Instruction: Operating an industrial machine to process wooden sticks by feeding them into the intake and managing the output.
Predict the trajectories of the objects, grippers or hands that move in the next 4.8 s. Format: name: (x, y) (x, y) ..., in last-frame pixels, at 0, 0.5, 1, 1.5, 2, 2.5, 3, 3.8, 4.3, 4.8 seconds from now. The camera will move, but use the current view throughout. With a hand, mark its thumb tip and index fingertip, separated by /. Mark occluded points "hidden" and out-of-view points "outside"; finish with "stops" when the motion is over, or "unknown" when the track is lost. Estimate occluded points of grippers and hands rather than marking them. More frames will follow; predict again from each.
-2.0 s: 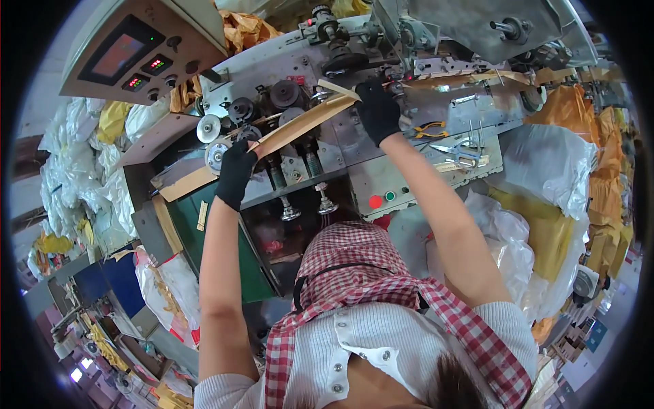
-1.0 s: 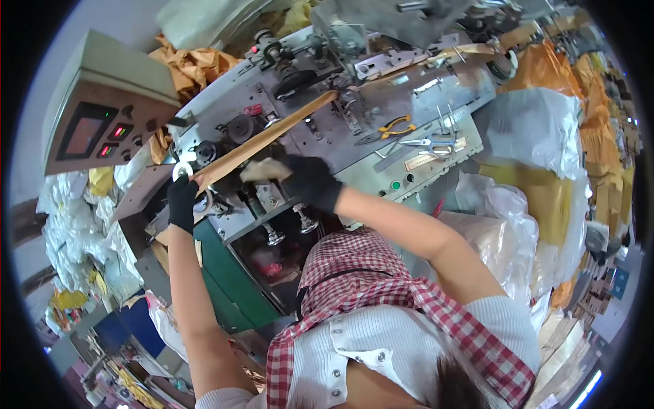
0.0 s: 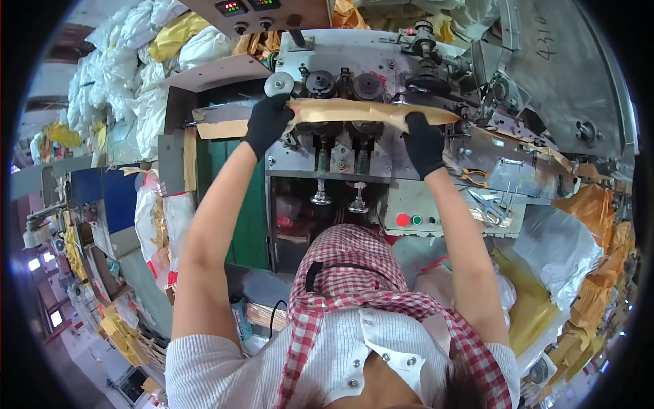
long brown paper strip: (363, 110) (370, 109) (351, 101) (320, 94) (325, 99) (325, 100) (331, 96) (360, 102) (372, 104) (371, 99)
bare wooden chopsticks: (401, 123) (398, 116) (366, 115) (325, 91) (330, 92) (333, 93) (337, 91) (370, 139) (375, 225) (424, 236)
left hand: (295, 108)/(289, 98) (302, 82)/(295, 79) (289, 100)/(285, 93) (246, 112)/(246, 106) (270, 105)/(273, 100) (277, 104)/(278, 101) (276, 107)/(277, 104) (274, 112)/(277, 106) (270, 110)/(275, 103) (253, 110)/(251, 96)
right hand: (406, 131)/(406, 117) (405, 130)/(407, 116) (374, 124)/(376, 112) (342, 101)/(338, 89) (341, 104)/(342, 93) (342, 103)/(344, 94) (346, 103)/(347, 92) (368, 149)/(373, 146) (372, 214)/(368, 226) (418, 246)/(422, 244)

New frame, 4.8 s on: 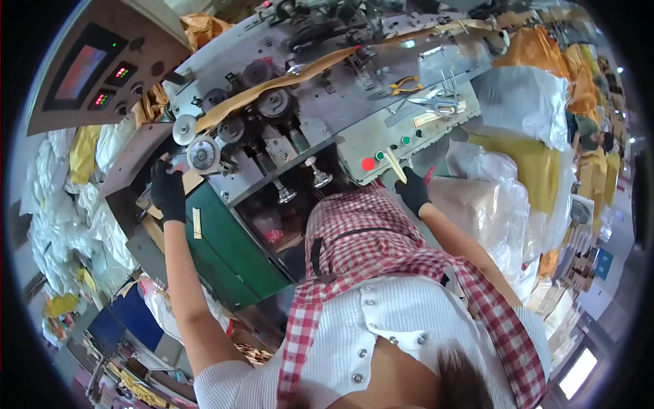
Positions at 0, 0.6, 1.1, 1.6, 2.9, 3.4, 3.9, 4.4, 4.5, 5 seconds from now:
long brown paper strip: (268, 85) (270, 87) (268, 88) (273, 89) (270, 92) (269, 91) (259, 94) (269, 86) (269, 85) (287, 69)
bare wooden chopsticks: (395, 166) (380, 147) (328, 105) (306, 89) (298, 94) (311, 95) (308, 88) (393, 135) (401, 134) (389, 125)
left hand: (179, 167)/(169, 157) (199, 135)/(196, 131) (201, 138)/(199, 140) (208, 140)/(207, 131) (216, 124)/(215, 116) (203, 136)/(206, 127) (195, 143)/(199, 132) (192, 139)/(191, 137) (190, 141)/(189, 137) (173, 148)/(172, 143)
right hand: (396, 178)/(399, 173) (389, 157)/(389, 145) (349, 115)/(340, 95) (317, 92)/(305, 80) (318, 94)/(303, 80) (324, 85)/(307, 77) (327, 84)/(316, 74) (399, 147)/(399, 139) (413, 143)/(411, 133) (396, 117)/(393, 113)

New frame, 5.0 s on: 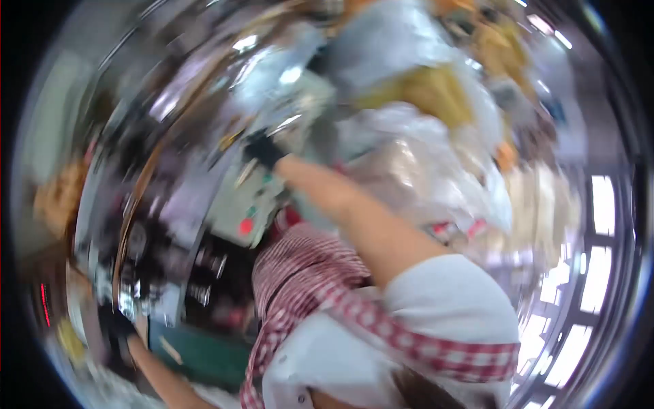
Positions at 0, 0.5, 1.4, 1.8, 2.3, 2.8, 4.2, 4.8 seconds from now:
long brown paper strip: (145, 179) (132, 198) (132, 216) (134, 219) (131, 229) (127, 244) (125, 210) (125, 210)
left hand: (112, 306)/(109, 302) (106, 302)/(104, 302) (112, 297)/(110, 294) (111, 295)/(110, 290) (113, 311)/(112, 305) (117, 346)/(115, 340) (259, 382)/(253, 396) (214, 376)/(214, 380)
right hand: (252, 155)/(248, 153) (267, 225)/(263, 217) (277, 220)/(257, 206) (278, 216)/(258, 205) (282, 223)/(256, 205) (284, 225)/(257, 203) (294, 227)/(283, 225) (203, 334)/(202, 334)

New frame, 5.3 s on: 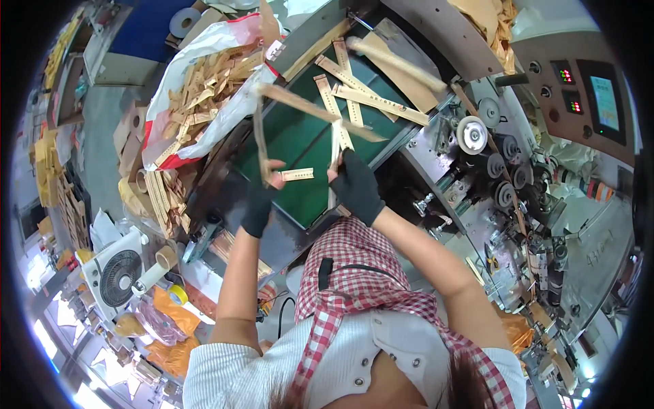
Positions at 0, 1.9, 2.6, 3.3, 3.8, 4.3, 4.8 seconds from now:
few printed paper chopstick sleeves: (262, 138) (256, 193) (308, 249) (330, 276) (158, 83) hidden hidden
bundle of paper-wrapped chopsticks: hidden (354, 99) (354, 99) (354, 99) (354, 99) (354, 89) (319, 108)
left hand: (282, 176)/(278, 165) (212, 175)/(205, 169) (286, 264)/(278, 256) (352, 289)/(350, 271) (130, 101)/(118, 93) (189, 154)/(164, 141) (252, 202)/(242, 192)
right hand: (329, 178)/(332, 169) (429, 270)/(439, 263) (431, 263)/(444, 248) (352, 300)/(349, 298) (348, 214)/(350, 215) (362, 99)/(387, 77) (330, 125)/(342, 100)

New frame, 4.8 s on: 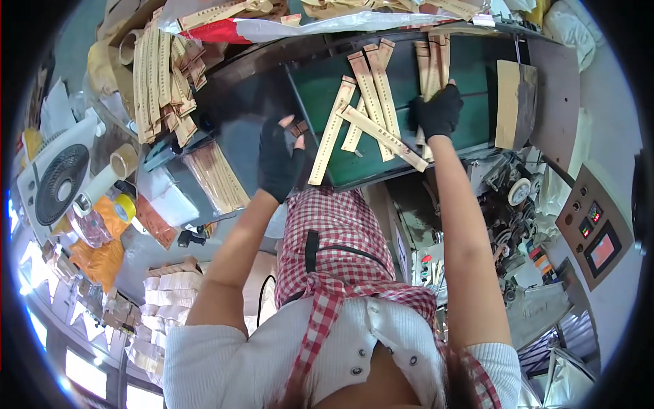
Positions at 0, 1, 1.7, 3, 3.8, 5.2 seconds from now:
bundle of paper-wrapped chopsticks: (433, 82) (435, 116) (417, 189) (437, 252) (449, 301) (474, 301)
left hand: (303, 136)/(297, 118) (300, 120)/(291, 111) (315, 129)/(311, 124) (296, 77)/(281, 76) (435, 297)/(439, 288) (449, 302)/(452, 292)
right hand: (420, 97)/(447, 86) (420, 120)/(430, 119) (402, 199)/(400, 198) (407, 254)/(407, 252) (422, 299)/(422, 288) (487, 316)/(488, 318)

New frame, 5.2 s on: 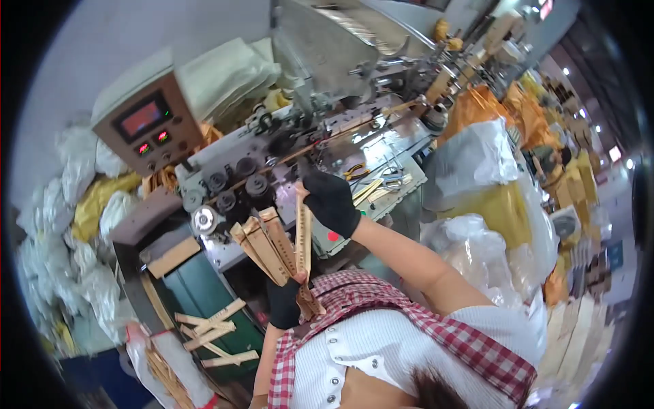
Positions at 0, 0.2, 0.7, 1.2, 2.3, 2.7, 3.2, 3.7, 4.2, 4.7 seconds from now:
bundle of paper-wrapped chopsticks: (276, 256) (284, 235) (232, 301) (222, 339) (320, 226) (360, 216) (402, 203) (404, 191) (400, 188) (422, 195)
chopstick pair in torn sleeve: (304, 230) (314, 197) (222, 262) (201, 308) (355, 194) (385, 191) (440, 187) (432, 207) (454, 184) (449, 167)
left hand: (302, 272)/(297, 264) (312, 253)/(303, 241) (258, 299)/(247, 290) (244, 335)/(234, 329) (344, 254)/(334, 240) (378, 243)/(367, 231) (410, 232)/(402, 226) (419, 212)/(410, 205) (416, 206)/(409, 205) (433, 218)/(424, 213)
right hand: (301, 196)/(304, 192) (314, 236)/(315, 232) (199, 162)/(178, 134) (168, 130)/(158, 110) (373, 182)/(364, 190) (386, 199)/(384, 207) (456, 166)/(450, 173) (430, 199)/(425, 206) (447, 192)/(448, 191) (448, 177)/(441, 171)

